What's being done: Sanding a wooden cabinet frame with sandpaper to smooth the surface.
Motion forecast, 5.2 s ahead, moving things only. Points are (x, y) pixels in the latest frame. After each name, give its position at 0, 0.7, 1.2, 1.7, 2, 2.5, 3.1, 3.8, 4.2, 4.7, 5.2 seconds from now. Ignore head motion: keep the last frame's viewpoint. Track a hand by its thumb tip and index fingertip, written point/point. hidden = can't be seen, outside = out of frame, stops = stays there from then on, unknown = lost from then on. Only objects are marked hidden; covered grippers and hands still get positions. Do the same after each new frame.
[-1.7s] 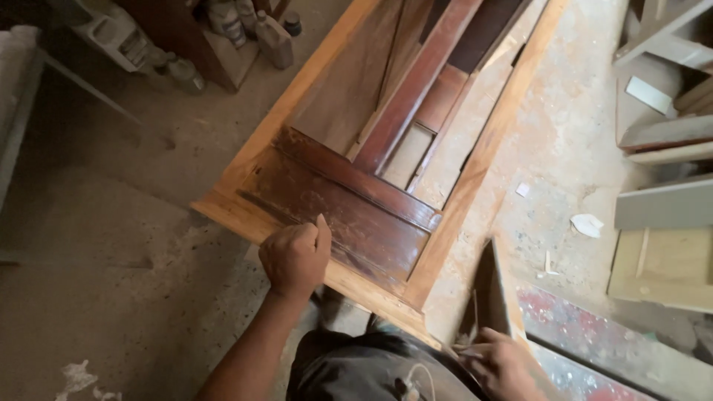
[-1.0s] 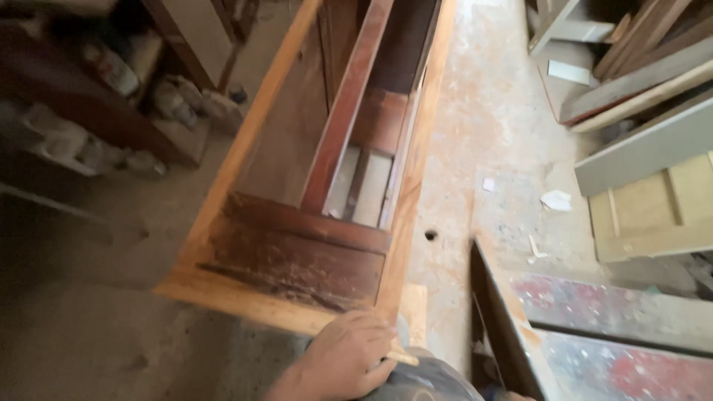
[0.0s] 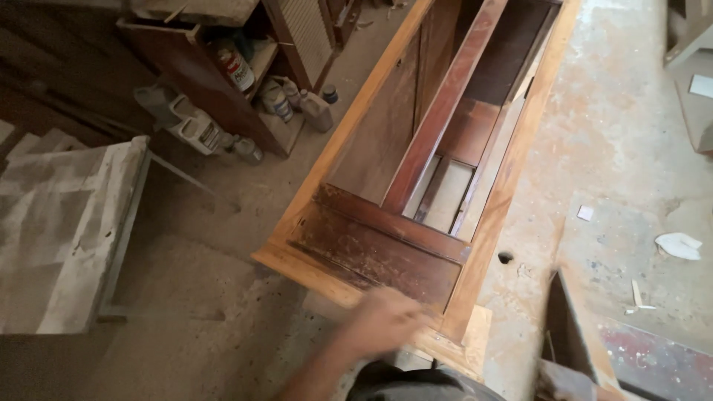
small folded piece of sandpaper: hidden (443, 319) (278, 242) (468, 327) (438, 313) (412, 292) (366, 275) (300, 252) (388, 297) (431, 317) (338, 273)
left hand: (412, 316)/(400, 328) (243, 234)/(238, 250) (275, 255)/(280, 246) (266, 250)/(275, 247) (262, 250)/(272, 247) (265, 251)/(273, 246) (266, 251)/(275, 249) (265, 253)/(274, 250) stops
right hand: (549, 391)/(541, 375) (430, 327)/(433, 322) (283, 254)/(297, 254) (442, 331)/(451, 326) (434, 321)/(438, 312) (404, 302)/(400, 290) (367, 287)/(361, 272) (319, 255)/(317, 253) (396, 305)/(386, 288) (427, 328)/(425, 312) (345, 279)/(343, 267)

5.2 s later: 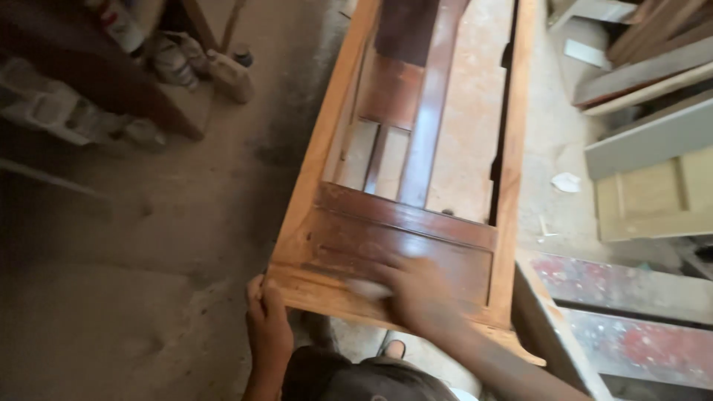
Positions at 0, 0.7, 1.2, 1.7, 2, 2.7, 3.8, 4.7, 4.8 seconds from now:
small folded piece of sandpaper: (369, 290) (465, 310) (495, 293) (409, 296) (465, 323) (392, 292) (395, 291) (400, 291) (417, 298)
right hand: (379, 294)/(373, 281) (468, 316)/(465, 303) (551, 335)/(486, 292) (457, 339)/(407, 316) (492, 346)/(455, 330) (411, 325)/(381, 299) (394, 332)/(376, 292) (394, 337)/(378, 316) (420, 344)/(401, 311)

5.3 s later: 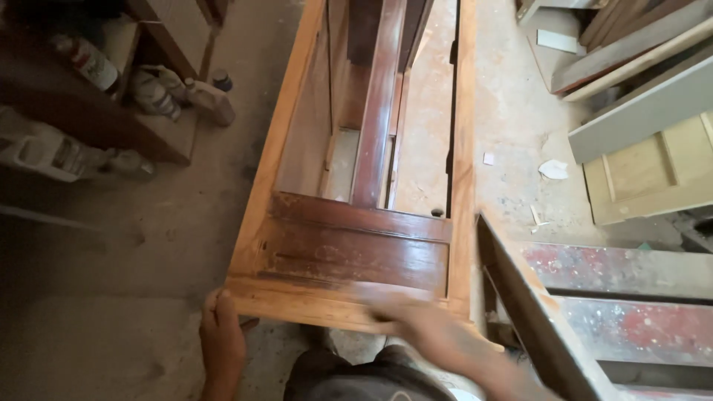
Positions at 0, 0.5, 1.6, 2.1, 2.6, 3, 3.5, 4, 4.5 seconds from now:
small folded piece of sandpaper: (384, 293) (398, 290) (417, 285) (404, 285) (385, 288) (438, 319) (441, 318) (404, 305) (416, 305)
right hand: (384, 308)/(360, 292) (393, 330)/(384, 304) (398, 328)/(390, 288) (392, 322)/(389, 298) (379, 309)/(367, 288) (477, 361)/(446, 311) (462, 339)/(432, 311) (428, 330)/(407, 307) (438, 326)/(412, 309)

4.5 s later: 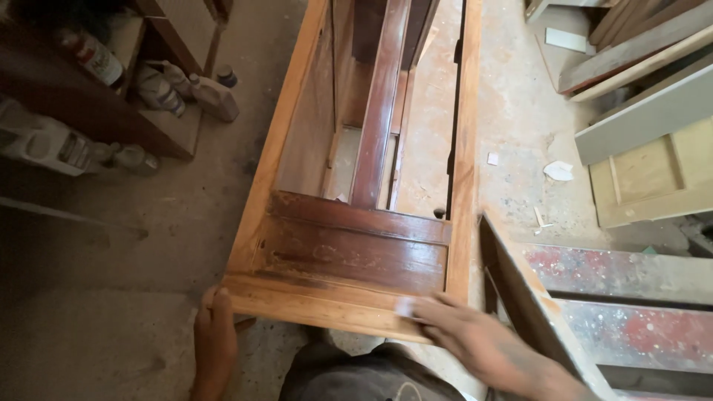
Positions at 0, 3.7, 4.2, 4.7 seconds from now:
small folded piece of sandpaper: (408, 307) (301, 309) (274, 305) (291, 298)
left hand: (218, 290)/(227, 284) (276, 313)/(291, 300) (257, 313)/(278, 300) (268, 311)/(290, 302)

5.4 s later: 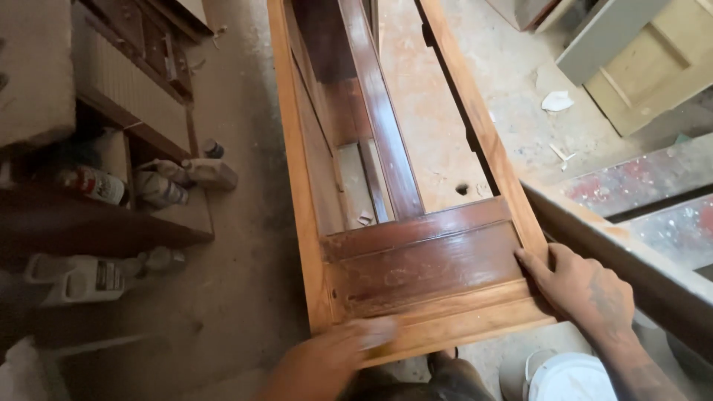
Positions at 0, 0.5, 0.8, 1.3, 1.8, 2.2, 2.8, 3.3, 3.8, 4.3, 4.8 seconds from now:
small folded piece of sandpaper: (377, 332) (382, 328) (371, 326) (429, 322) (447, 311) (452, 308) (375, 321) (432, 309) (459, 316) (419, 312) (381, 312)
left hand: (374, 352)/(395, 334) (367, 350)/(373, 327) (363, 349)/(375, 335) (402, 340)/(412, 321) (418, 341)/(427, 332) (420, 338)/(429, 327) (369, 351)/(382, 328) (409, 332)/(414, 318) (433, 336)/(433, 342) (400, 337)/(412, 323) (368, 334)/(377, 321)

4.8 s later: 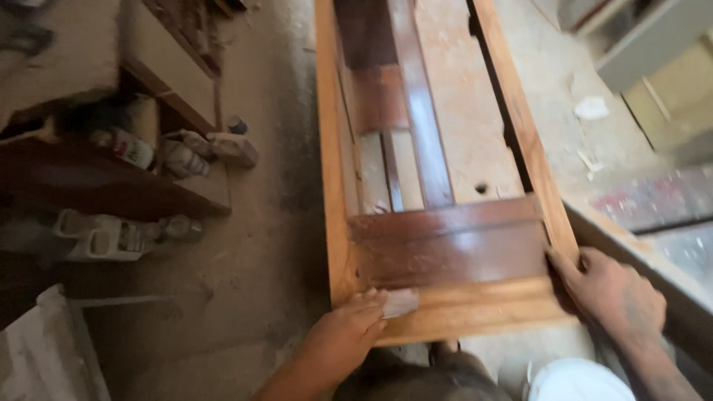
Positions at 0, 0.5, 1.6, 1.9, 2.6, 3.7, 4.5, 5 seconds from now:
small folded piece of sandpaper: (399, 303) (417, 318) (268, 286) (338, 290) (480, 270) (478, 283) (382, 280) (365, 287)
left hand: (385, 323)/(394, 311) (401, 333)/(407, 313) (265, 318)/(270, 287) (330, 321)/(342, 282) (429, 330)/(414, 311) (331, 323)/(334, 341) (337, 330)/(342, 337) (339, 324)/(339, 309)
right hand: (546, 251)/(576, 289) (544, 248)/(567, 280) (402, 297)/(419, 220) (534, 274)/(568, 208) (497, 278)/(484, 268) (465, 294)/(453, 285) (383, 291)/(382, 292) (363, 303)/(358, 292)

